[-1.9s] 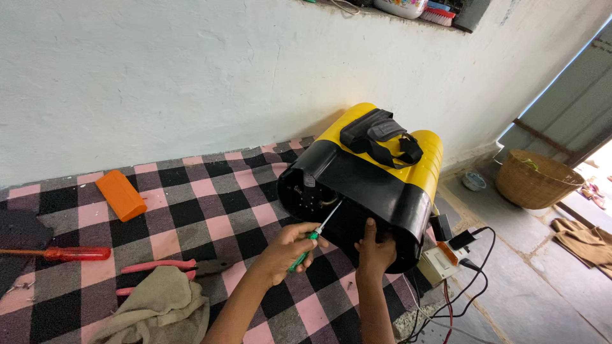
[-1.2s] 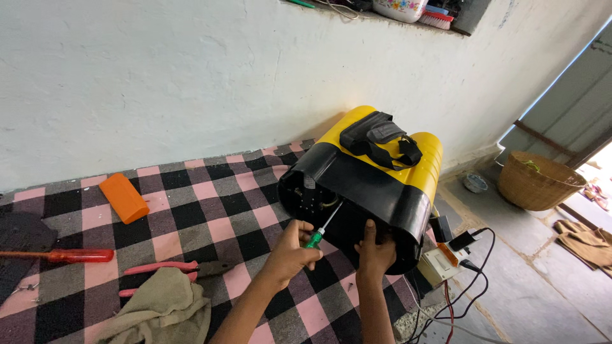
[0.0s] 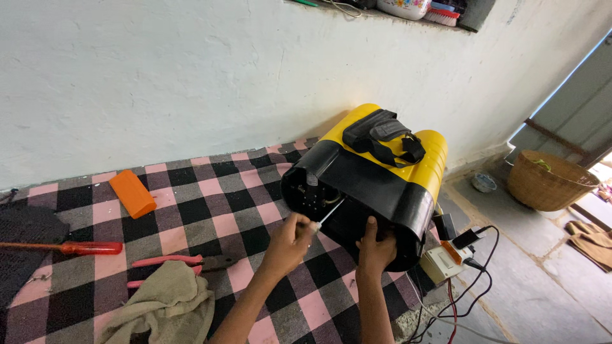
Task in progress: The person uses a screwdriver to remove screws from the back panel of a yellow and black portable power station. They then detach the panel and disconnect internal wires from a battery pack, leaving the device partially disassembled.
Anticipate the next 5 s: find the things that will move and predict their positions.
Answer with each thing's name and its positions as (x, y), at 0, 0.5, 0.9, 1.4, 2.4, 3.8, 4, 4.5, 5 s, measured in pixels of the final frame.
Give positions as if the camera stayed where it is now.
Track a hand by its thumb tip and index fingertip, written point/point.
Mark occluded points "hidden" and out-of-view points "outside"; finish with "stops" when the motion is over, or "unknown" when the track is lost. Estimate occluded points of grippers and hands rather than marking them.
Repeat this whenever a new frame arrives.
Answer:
green-handled screwdriver: (317, 226) (318, 229) (319, 230) (313, 233) (327, 209) (282, 273) (254, 265) (255, 263) (350, 280)
black metal bracket: hidden hidden hidden hidden hidden hidden (290, 252) (211, 228) (211, 228)
left hand: (316, 224)/(312, 226) (321, 234)/(317, 232) (318, 231)/(320, 240) (328, 230)/(325, 231) (344, 198)/(337, 204) (292, 261)/(294, 265) (252, 249)/(266, 254) (251, 254)/(266, 244) (343, 318)/(345, 293)
right hand: (371, 215)/(370, 230) (371, 215)/(372, 227) (371, 215)/(375, 226) (371, 214)/(375, 224) (374, 215)/(377, 225) (348, 235)/(356, 246) (312, 248)/(318, 254) (271, 288)/(273, 283) (343, 284)/(336, 294)

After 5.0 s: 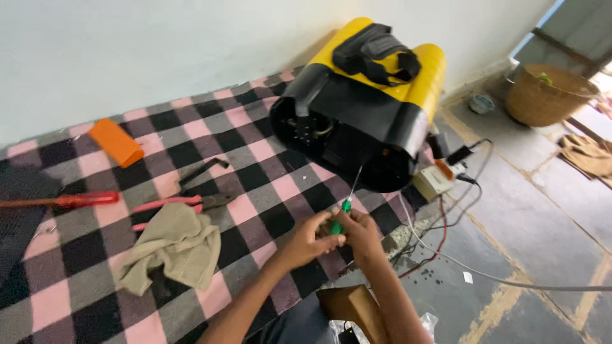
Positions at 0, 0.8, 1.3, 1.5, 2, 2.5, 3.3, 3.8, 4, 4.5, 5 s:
green-handled screwdriver: (346, 206) (351, 206) (353, 205) (352, 205) (353, 204) (353, 204) (351, 204) (355, 202) (359, 205) (351, 207) (346, 204)
left hand: (341, 239)/(341, 218) (349, 234)/(348, 212) (353, 235)/(349, 208) (354, 237)/(347, 208) (355, 236)/(350, 214) (356, 236)/(349, 215) (346, 237)/(333, 231) (349, 240)/(331, 229) (346, 245)/(335, 238) (343, 240)/(332, 240) (345, 236)/(332, 224)
right hand: (340, 211)/(333, 220) (346, 210)/(341, 223) (346, 209)/(342, 223) (346, 209)/(343, 223) (348, 207)/(344, 221) (347, 208)/(344, 222) (344, 203)/(345, 215) (348, 207)/(353, 197) (346, 207)/(355, 200) (352, 196)/(342, 190) (339, 193)/(329, 202)

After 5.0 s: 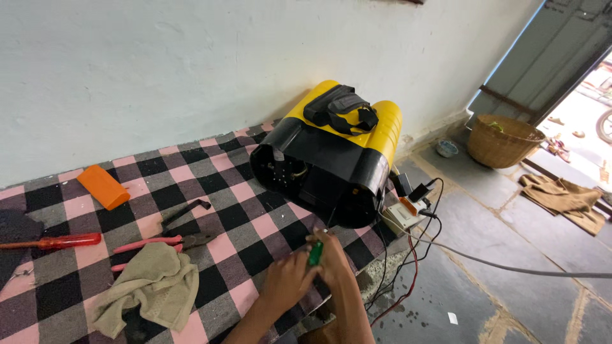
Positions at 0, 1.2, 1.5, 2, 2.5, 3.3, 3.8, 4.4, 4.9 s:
left hand: (318, 267)/(307, 256) (308, 238)/(323, 260) (321, 249)/(307, 267) (303, 234)/(313, 257) (313, 250)/(300, 257) (326, 260)/(330, 277) (328, 262)/(333, 280) (327, 270)/(315, 265) (315, 245)/(316, 245)
right hand: (315, 227)/(307, 236) (327, 227)/(322, 223) (321, 224)/(324, 231) (318, 230)/(315, 222) (310, 229)/(320, 232) (335, 223)/(330, 216) (335, 226)/(334, 216) (330, 224)/(333, 213) (335, 215)/(328, 213)

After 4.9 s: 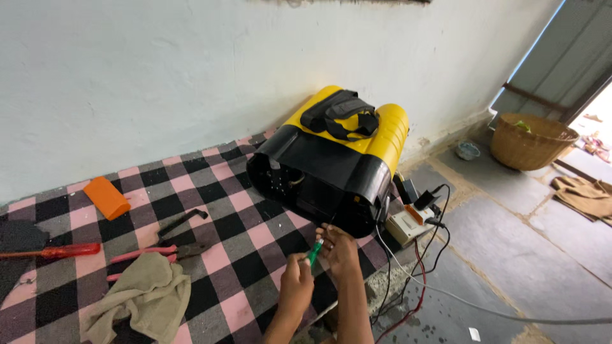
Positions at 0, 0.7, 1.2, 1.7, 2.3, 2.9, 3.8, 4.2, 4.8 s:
left hand: (307, 259)/(309, 259) (307, 258)/(305, 272) (305, 261)/(305, 262) (299, 252)/(308, 260) (306, 257)/(301, 265) (322, 271)/(306, 260) (306, 262)/(298, 265) (301, 259)/(310, 265) (307, 259)/(314, 261)
right hand: (330, 227)/(323, 224) (321, 233)/(321, 236) (321, 235)/(320, 232) (319, 231)/(322, 235) (320, 234)/(320, 237) (327, 235)/(325, 233) (324, 229)/(325, 227) (327, 231)/(323, 229) (323, 224)/(329, 228)

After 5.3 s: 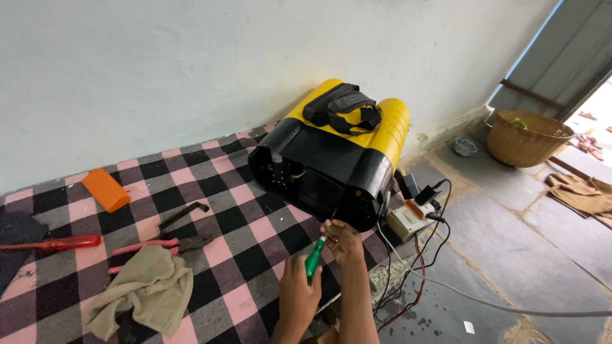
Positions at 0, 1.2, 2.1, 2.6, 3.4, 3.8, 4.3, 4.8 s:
left hand: (321, 265)/(312, 265) (315, 279)/(308, 273) (309, 269)/(315, 279) (313, 262)/(309, 279) (309, 266)/(301, 257) (310, 268)/(297, 253) (308, 263)/(299, 277) (313, 264)/(299, 283)

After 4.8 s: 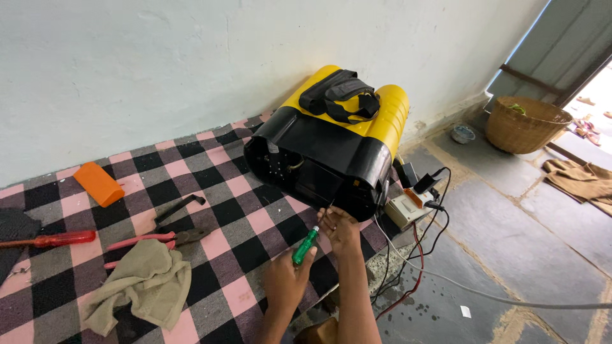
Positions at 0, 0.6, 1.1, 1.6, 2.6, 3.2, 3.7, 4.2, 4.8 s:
green-handled screwdriver: (314, 232) (313, 235) (292, 231) (281, 234) (238, 241) (249, 240) (252, 240) stops
left hand: (315, 250)/(300, 270) (309, 253)/(305, 254) (281, 242)/(288, 260) (263, 245)/(275, 263) (251, 254)/(264, 255) (261, 253)/(273, 260) (262, 252)/(273, 264) (262, 251)/(273, 261) (263, 256)/(272, 262)
right hand: (329, 209)/(329, 208) (325, 208)/(328, 212) (335, 206)/(341, 205) (333, 204)/(331, 205) (369, 219)/(378, 212) (368, 211)/(374, 210) stops

